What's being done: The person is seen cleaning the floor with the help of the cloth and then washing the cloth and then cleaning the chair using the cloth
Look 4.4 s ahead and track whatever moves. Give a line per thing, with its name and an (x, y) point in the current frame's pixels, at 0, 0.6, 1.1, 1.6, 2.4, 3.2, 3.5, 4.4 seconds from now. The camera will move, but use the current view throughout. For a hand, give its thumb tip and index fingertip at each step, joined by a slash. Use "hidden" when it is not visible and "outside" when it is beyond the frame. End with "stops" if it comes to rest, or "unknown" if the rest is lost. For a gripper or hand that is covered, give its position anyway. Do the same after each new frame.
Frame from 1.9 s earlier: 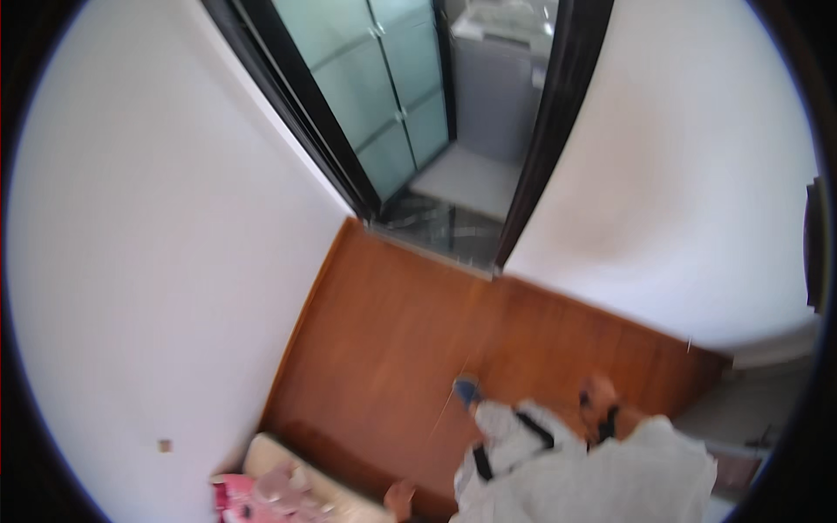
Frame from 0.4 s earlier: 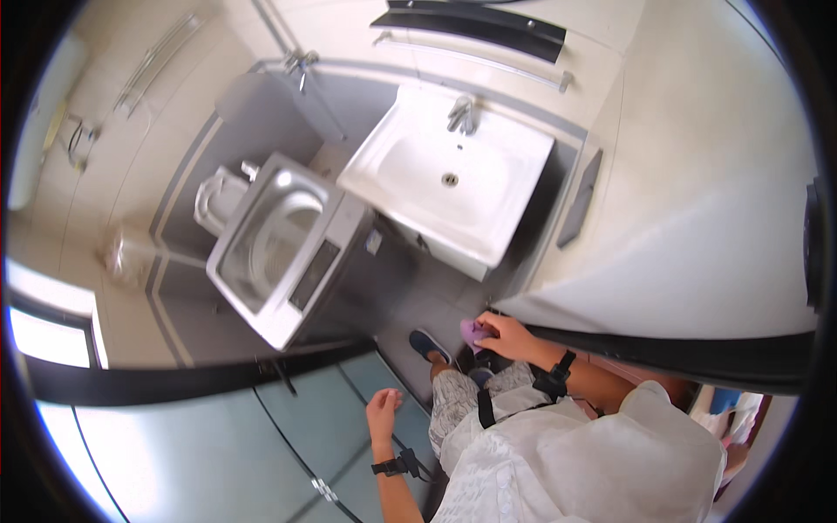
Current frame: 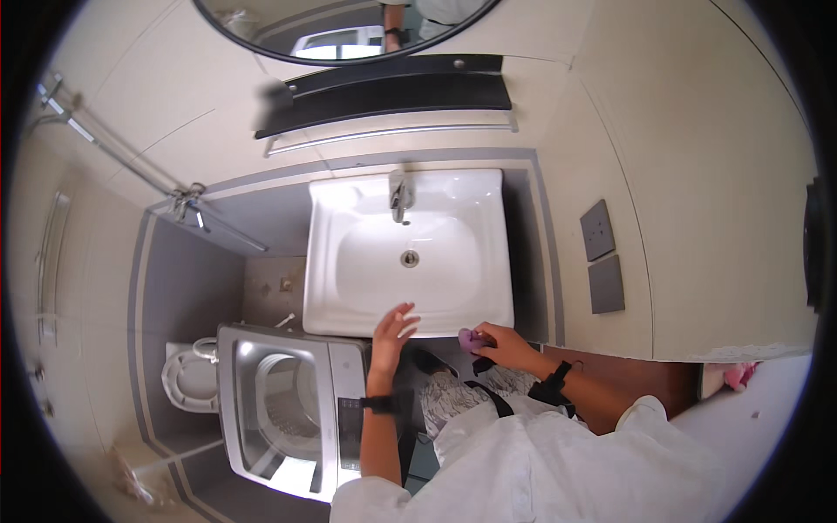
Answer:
purple and black cloth: (471, 341) (456, 295) (400, 251) (413, 252) (411, 258) (408, 249) (399, 248) (410, 260)
left hand: (399, 313)/(406, 305) (375, 211)/(386, 208) (382, 244)/(381, 243) (405, 244)/(404, 246) (392, 236)/(401, 238) (386, 240)/(393, 246) (398, 242)/(403, 246) (383, 271)/(383, 267)
right hand: (475, 343)/(476, 329) (456, 294)/(459, 286) (412, 240)/(407, 243) (426, 242)/(420, 246) (421, 246)/(423, 245) (435, 233)/(423, 238) (398, 238)/(402, 242) (432, 246)/(435, 248)

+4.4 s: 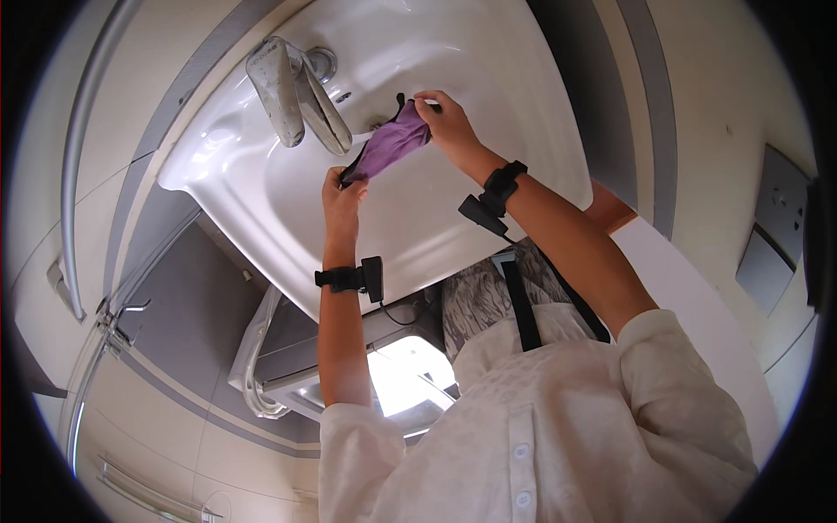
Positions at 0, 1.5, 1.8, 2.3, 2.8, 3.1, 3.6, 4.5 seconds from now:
purple and black cloth: (390, 141) (378, 147) (390, 117) (386, 132) (383, 129) (394, 136) (385, 155) (314, 173)
left hand: (362, 181)/(357, 174) (344, 146)/(356, 144) (368, 141)/(367, 135) (362, 115)/(377, 127) (366, 134)/(381, 138) (361, 132)/(375, 137) (365, 132)/(378, 142) (282, 192)/(294, 213)
right hand: (414, 104)/(416, 100) (380, 117)/(394, 121) (402, 67)/(392, 84) (371, 141)/(388, 149) (370, 147)/(386, 151) (411, 92)/(421, 103) (379, 114)/(392, 121) (341, 153)/(332, 136)

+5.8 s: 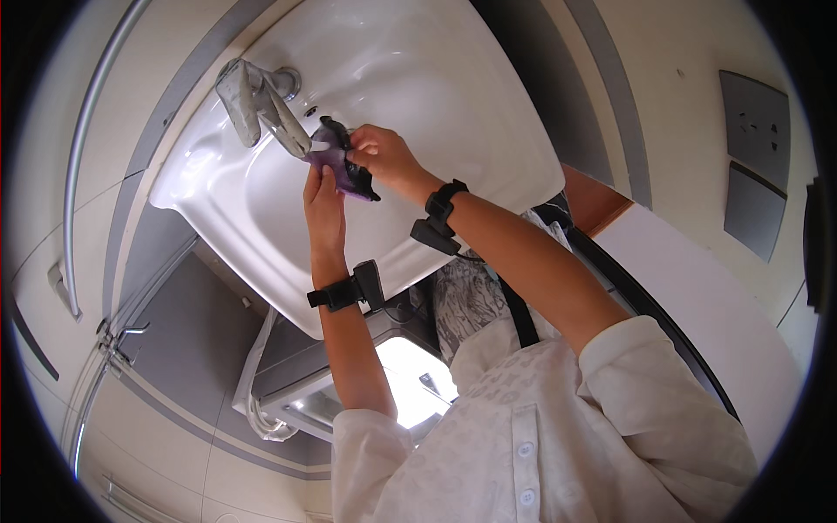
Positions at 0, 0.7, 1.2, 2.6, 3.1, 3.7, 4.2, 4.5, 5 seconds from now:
purple and black cloth: (343, 165) (336, 148) (343, 179) (354, 197) (367, 158) (354, 160) (368, 170) (366, 136) (346, 136)
left hand: (324, 167)/(330, 150) (317, 158)/(323, 149) (318, 158)/(332, 161) (331, 148)/(351, 154) (349, 176)/(356, 177) (327, 157)/(337, 161) (340, 145)/(353, 148) (337, 169)/(345, 171) (330, 143)/(339, 141)
right hand: (350, 154)/(350, 142) (335, 118)/(338, 114) (327, 147)/(337, 154) (334, 152)/(342, 155) (358, 116)/(376, 118) (352, 130)/(357, 128) (350, 128)/(359, 139) (369, 88)/(382, 110) (328, 147)/(341, 145)

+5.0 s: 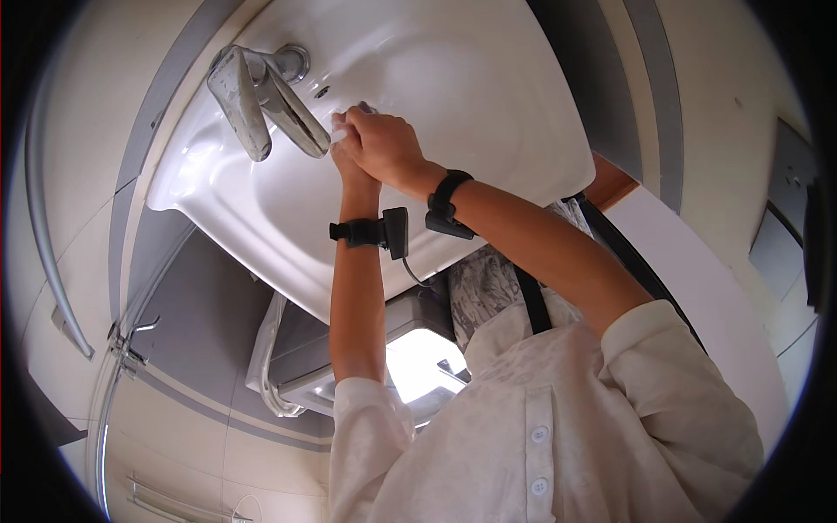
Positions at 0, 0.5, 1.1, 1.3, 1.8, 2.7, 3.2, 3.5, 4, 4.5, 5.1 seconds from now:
purple and black cloth: (365, 110) (372, 130) (372, 123) (368, 129) (377, 133) (375, 129) (374, 127) (380, 109) (381, 130) (368, 141) (377, 129)
left hand: (347, 117)/(357, 115) (360, 148)/(357, 143) (321, 139)/(331, 130) (322, 138)/(336, 130) (328, 109)/(351, 109) (320, 133)/(355, 120) (356, 105)/(369, 105) (360, 105)/(367, 100) (351, 137)/(356, 135) (342, 160)/(354, 157) (366, 101)/(369, 103)
right hand: (346, 123)/(359, 120) (376, 109)/(368, 92) (380, 83)/(388, 99) (376, 87)/(371, 101) (388, 118)/(400, 124) (328, 143)/(332, 134) (363, 128)/(371, 110) (375, 122)/(389, 90) (393, 108)/(379, 108) (343, 109)/(354, 123) (394, 99)/(408, 58)

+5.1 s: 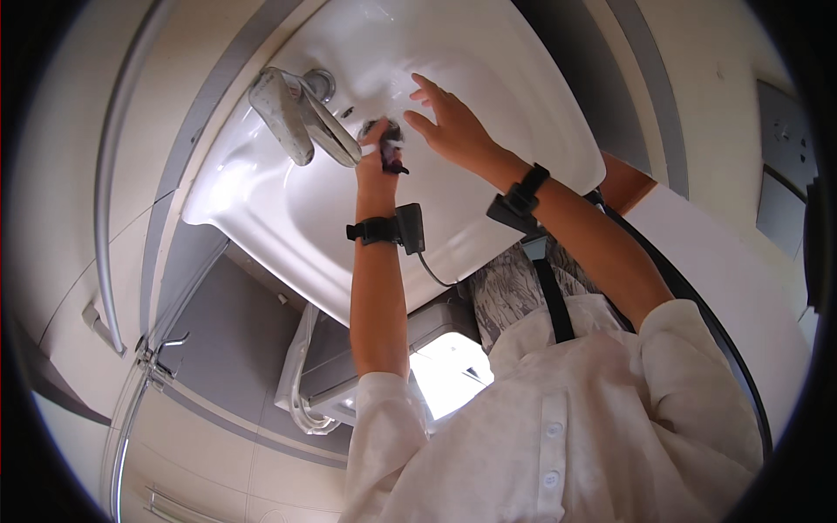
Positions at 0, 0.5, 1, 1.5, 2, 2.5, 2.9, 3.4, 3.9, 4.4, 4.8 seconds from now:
purple and black cloth: (391, 148) (373, 123) (372, 177) (420, 181) (450, 162) (415, 164) (392, 179) (304, 185) (287, 182) (451, 196) (529, 204)
left hand: (378, 123)/(381, 125) (372, 136)/(376, 137) (370, 165)/(363, 168) (414, 168)/(410, 153) (437, 181)/(454, 127) (412, 162)/(404, 154) (397, 183)/(387, 178) (305, 194)/(300, 203) (310, 195)/(295, 179) (450, 218)/(446, 198) (526, 217)/(526, 198)
right hand: (404, 118)/(412, 80) (385, 176)/(329, 157) (423, 142)/(414, 128) (428, 223)/(418, 143) (443, 196)/(440, 183) (428, 167)/(429, 161) (406, 179)/(407, 176) (420, 185)/(392, 137) (616, 219)/(611, 209) (598, 264)/(594, 259) (625, 302)/(619, 297)

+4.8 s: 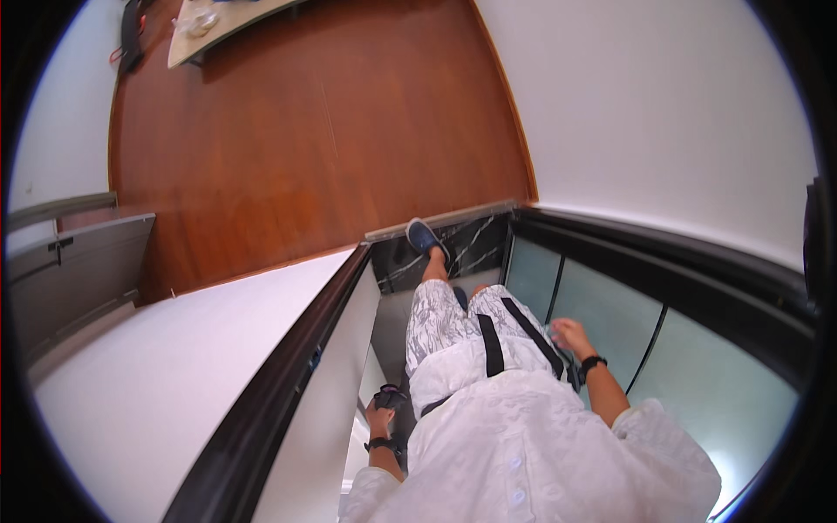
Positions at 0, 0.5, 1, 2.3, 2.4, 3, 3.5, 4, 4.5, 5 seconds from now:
purple and black cloth: (388, 397) (398, 345) (375, 247) (177, 176) (174, 177) (94, 102) (92, 59) (101, 36) outside hidden
left hand: (390, 408)/(385, 396) (401, 350)/(401, 349) (380, 269)/(374, 268) (174, 176)/(179, 180) (170, 178)/(174, 182) (91, 108)/(92, 102) (91, 58)/(91, 59) (99, 44)/(99, 42) (112, 5)/(113, 4) unknown
right hand: (556, 322)/(551, 321) (532, 192)/(529, 195) (412, 49)/(410, 55) (196, 28)/(199, 31) (192, 29)/(195, 32) (123, 47)/(128, 47) (95, 55)/(96, 56) (103, 29)/(103, 28) outside outside

